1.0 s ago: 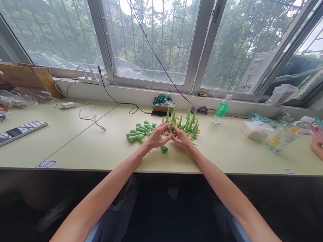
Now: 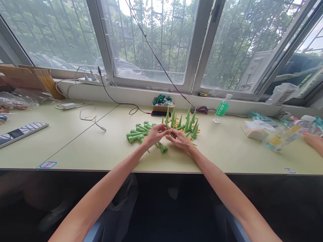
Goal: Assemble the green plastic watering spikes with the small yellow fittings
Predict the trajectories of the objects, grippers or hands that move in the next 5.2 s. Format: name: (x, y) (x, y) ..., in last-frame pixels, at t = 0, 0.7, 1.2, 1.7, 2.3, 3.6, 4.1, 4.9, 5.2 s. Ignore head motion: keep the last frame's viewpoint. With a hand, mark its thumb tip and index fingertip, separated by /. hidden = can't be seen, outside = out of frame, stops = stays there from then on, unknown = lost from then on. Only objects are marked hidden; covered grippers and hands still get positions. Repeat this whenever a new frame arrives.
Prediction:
left hand: (172, 131)/(167, 133) (172, 130)/(166, 133) (172, 130)/(167, 132) (168, 125)/(168, 131) (170, 127)/(168, 132) (170, 128)/(169, 132) (170, 127)/(165, 133) (170, 127)/(165, 133) (172, 130)/(167, 133)

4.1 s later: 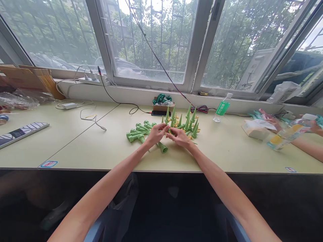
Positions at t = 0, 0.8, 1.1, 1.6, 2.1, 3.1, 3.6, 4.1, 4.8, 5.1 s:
left hand: (170, 127)/(165, 133) (170, 127)/(165, 133) (172, 130)/(166, 133) (172, 129)/(166, 132) (171, 130)/(166, 132) (169, 125)/(163, 130) (171, 129)/(165, 133) (169, 130)/(163, 134) (161, 121)/(162, 131) (162, 122)/(161, 130)
right hand: (166, 134)/(169, 137) (166, 135)/(167, 139) (166, 136)/(165, 137) (166, 136)/(164, 136) (166, 137)/(165, 137) (168, 132)/(166, 135) (182, 121)/(176, 127) (177, 126)/(177, 129) (176, 131)/(174, 132) (175, 132)/(172, 132)

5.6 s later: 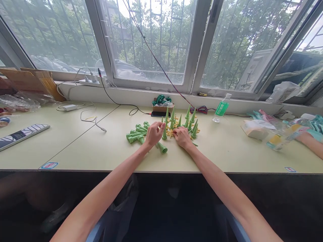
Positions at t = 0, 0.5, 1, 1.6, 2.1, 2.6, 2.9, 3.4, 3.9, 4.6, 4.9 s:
small yellow fitting: hidden (175, 131) (175, 129) (173, 130) (173, 130) (171, 131) (169, 132) stops
left hand: (165, 124)/(165, 128) (168, 131)/(164, 135) (166, 129)/(163, 132) (166, 128)/(164, 131) (167, 129)/(166, 132) (168, 129)/(166, 131) (167, 129)/(166, 130) (168, 130)/(167, 131) stops

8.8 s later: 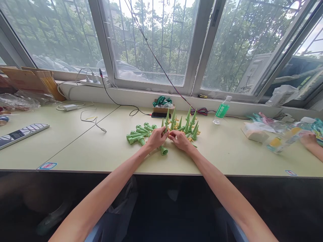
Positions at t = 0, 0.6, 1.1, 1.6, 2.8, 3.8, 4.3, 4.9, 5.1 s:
green plastic watering spike: (165, 133) (165, 133) (165, 133) (165, 133) (165, 134) (166, 133) (168, 137) (172, 136) (181, 133)
left hand: (169, 132)/(166, 135) (169, 132)/(166, 135) (168, 132)/(166, 135) (168, 132)/(164, 136) (170, 133)/(167, 137) (168, 134)/(167, 136) (169, 137)/(168, 135) (163, 136)/(169, 129) (159, 132)/(164, 129)
right hand: (169, 136)/(169, 138) (169, 137)/(170, 137) (169, 137)/(170, 138) (170, 137)/(171, 140) (170, 137)/(174, 141) (169, 136)/(170, 139) (174, 129)/(173, 134) (171, 132)/(174, 135) (177, 128)/(178, 131)

